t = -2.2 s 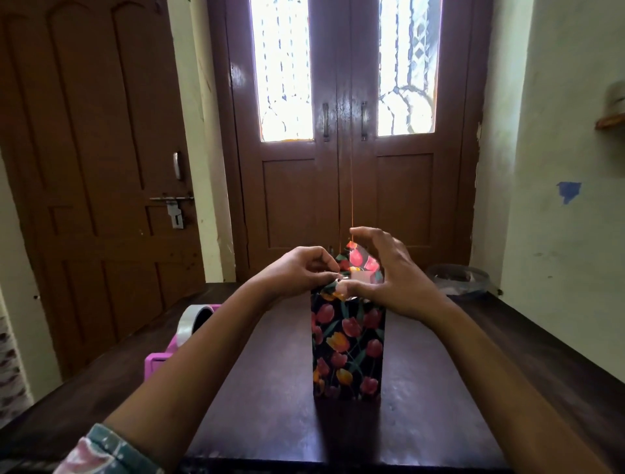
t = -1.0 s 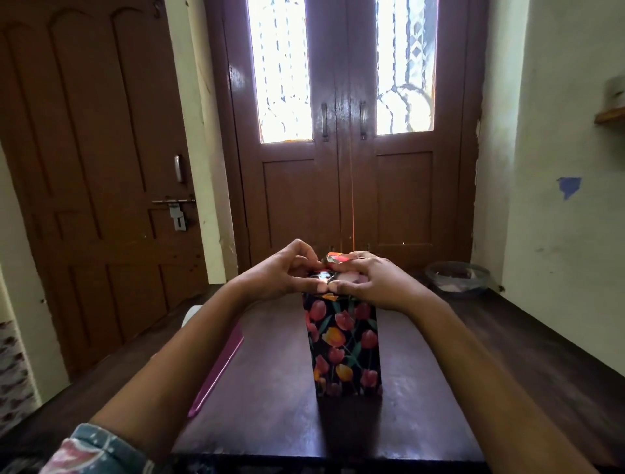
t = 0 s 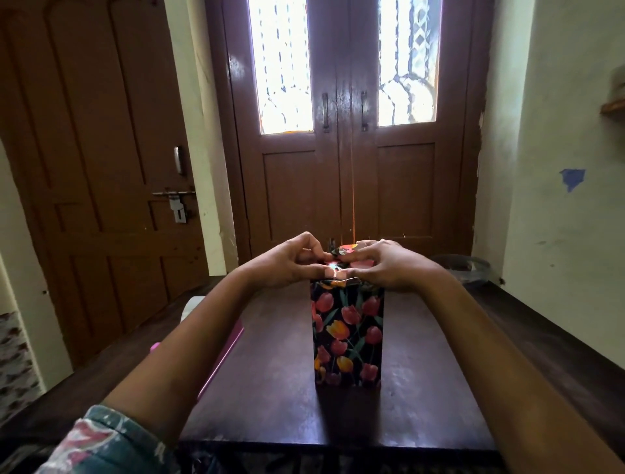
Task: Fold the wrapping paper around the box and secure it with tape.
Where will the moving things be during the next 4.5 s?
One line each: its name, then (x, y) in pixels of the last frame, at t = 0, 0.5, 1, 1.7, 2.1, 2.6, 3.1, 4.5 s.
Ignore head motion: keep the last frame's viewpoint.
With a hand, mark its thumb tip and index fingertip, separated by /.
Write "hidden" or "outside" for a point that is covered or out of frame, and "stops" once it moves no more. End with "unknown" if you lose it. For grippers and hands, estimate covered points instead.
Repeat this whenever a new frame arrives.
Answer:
piece of clear tape: hidden hidden hidden hidden (160, 353) (155, 356) (278, 238) hidden
left hand: (329, 270)/(325, 255) (226, 297)/(220, 304) (184, 318)/(175, 343) (158, 334)/(158, 340) (165, 360)/(161, 372) (159, 358)/(144, 367) (271, 243)/(269, 258) (340, 259)/(328, 259)
right hand: (339, 269)/(336, 255) (324, 274)/(329, 255) (326, 272)/(330, 255) (331, 272)/(333, 254) (334, 272)/(335, 255) (336, 272)/(336, 254) (334, 276)/(337, 254) (332, 275)/(340, 254)

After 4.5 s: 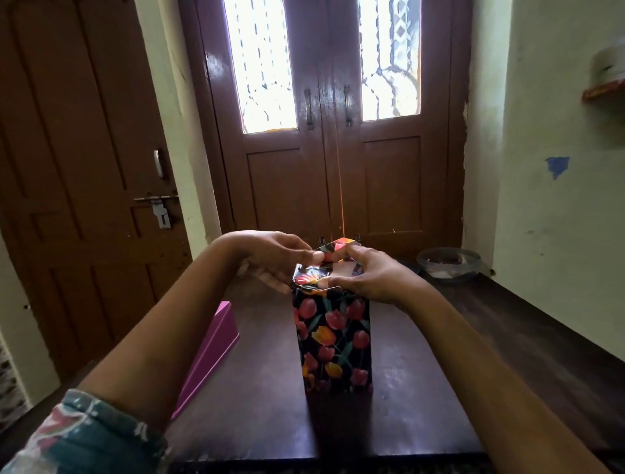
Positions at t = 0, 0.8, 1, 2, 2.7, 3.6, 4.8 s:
box wrapped in tulip-print paper: (334, 331) (333, 325) (334, 323) (343, 322) (336, 325) (334, 324) (341, 322)
left hand: (324, 262)/(313, 261) (321, 268)/(333, 259) (309, 249)/(326, 256) (345, 231)/(337, 254) (387, 245)/(349, 242) (366, 226)/(350, 235) (309, 260)/(328, 265)
right hand: (316, 278)/(325, 255) (332, 260)/(325, 244) (333, 278)/(329, 263) (324, 305)/(351, 254) (313, 300)/(351, 255) (307, 300)/(353, 254) (338, 286)/(350, 233)

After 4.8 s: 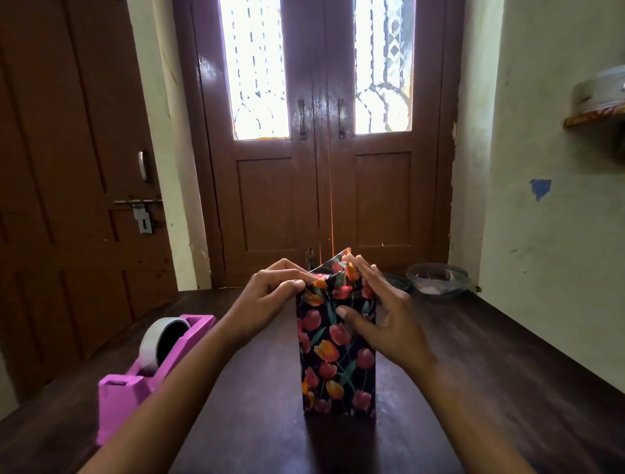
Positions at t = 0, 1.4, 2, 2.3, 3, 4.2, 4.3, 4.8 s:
box wrapped in tulip-print paper: (337, 344) (338, 355) (336, 345) (334, 334) (327, 340) (316, 347) stops
left hand: (305, 276)/(323, 282) (357, 304)/(351, 300) (349, 246)/(338, 254) (343, 240)/(334, 252) (308, 315)/(312, 278) (175, 321)/(159, 327) (152, 342)/(133, 358) (122, 338)/(127, 368)
right hand: (334, 305)/(349, 250) (339, 313)/(328, 277) (334, 314)/(328, 273) (333, 314)/(325, 277) (322, 306)/(319, 274) (306, 279)/(302, 269) (308, 283)/(304, 268) (310, 284)/(306, 265)

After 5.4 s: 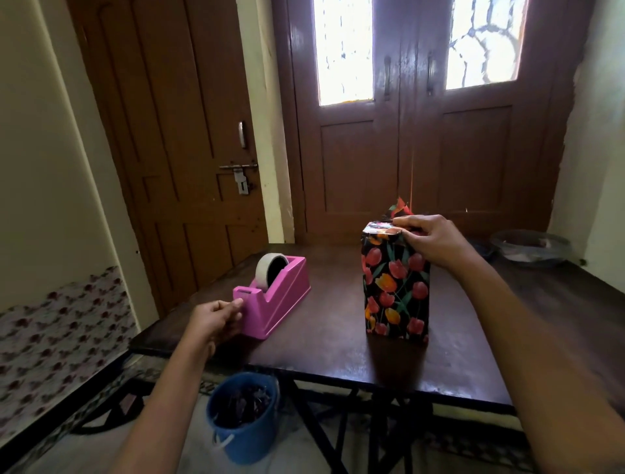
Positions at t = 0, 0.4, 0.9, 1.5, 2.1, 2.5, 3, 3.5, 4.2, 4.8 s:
piece of clear tape: (240, 297) (293, 258) (373, 198) (404, 225) hidden hidden hidden hidden hidden hidden
left hand: (245, 302)/(242, 311) (225, 306)/(220, 313) (368, 199)/(363, 215) (408, 224)/(387, 227) (403, 225)/(358, 246) (392, 205)/(378, 215) (403, 220)/(383, 208) (387, 242)/(402, 226) (403, 202)/(404, 204) (400, 209)/(397, 213)
right hand: (396, 227)/(393, 215) (398, 228)/(394, 214) (398, 232)/(421, 188) (394, 231)/(432, 181) (398, 234)/(428, 190) (393, 234)/(407, 201) (395, 232)/(424, 187) (420, 198)/(411, 196) (395, 253)/(404, 218) (408, 219)/(399, 218)

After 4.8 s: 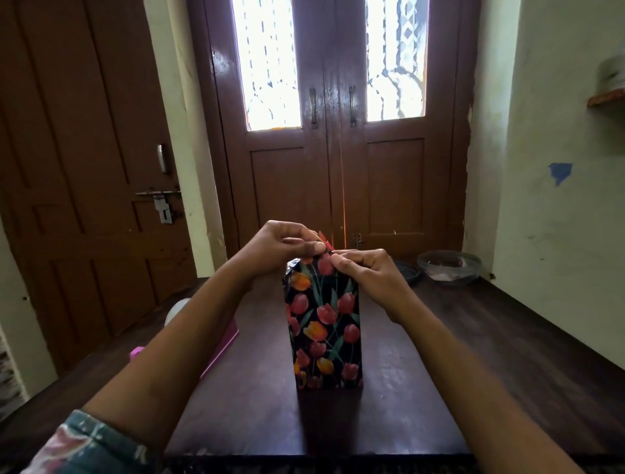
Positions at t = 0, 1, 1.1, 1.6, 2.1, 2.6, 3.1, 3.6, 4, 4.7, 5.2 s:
box wrapped in tulip-print paper: (325, 321) (324, 329) (325, 329) (326, 329) (327, 327) (315, 328) stops
left hand: (322, 246)/(321, 250) (323, 261)/(312, 249) (324, 264)/(313, 253) (326, 262)/(307, 249) (313, 278)/(309, 255) (289, 292)/(296, 263) (262, 283)/(258, 277) (172, 329)/(156, 342) (153, 321)/(162, 341) (146, 362)/(144, 370) (145, 359)/(137, 376)
right hand: (332, 256)/(323, 255) (320, 267)/(354, 236) (321, 267)/(354, 236) (318, 267)/(322, 244) (319, 271)/(324, 256) (302, 286)/(310, 256) (305, 286)/(314, 256) stops

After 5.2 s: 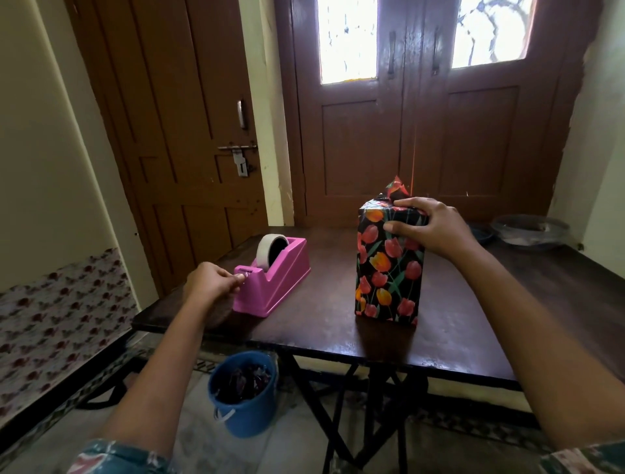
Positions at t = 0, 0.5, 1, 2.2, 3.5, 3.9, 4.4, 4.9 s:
piece of clear tape: (244, 275) (240, 278) (391, 188) hidden hidden hidden hidden hidden
left hand: (246, 274)/(241, 285) (242, 279)/(238, 289) (386, 184)/(387, 188) (366, 203)/(367, 199) (347, 203)/(360, 214) (357, 212)/(361, 188) (365, 211)/(377, 191) (402, 195)/(402, 192)
right hand: (383, 222)/(394, 199) (385, 224)/(391, 203) (386, 212)/(391, 203) (385, 214)/(407, 186) (357, 236)/(385, 205) (404, 221)/(389, 203) (393, 217)/(389, 199) (394, 226)/(394, 202)

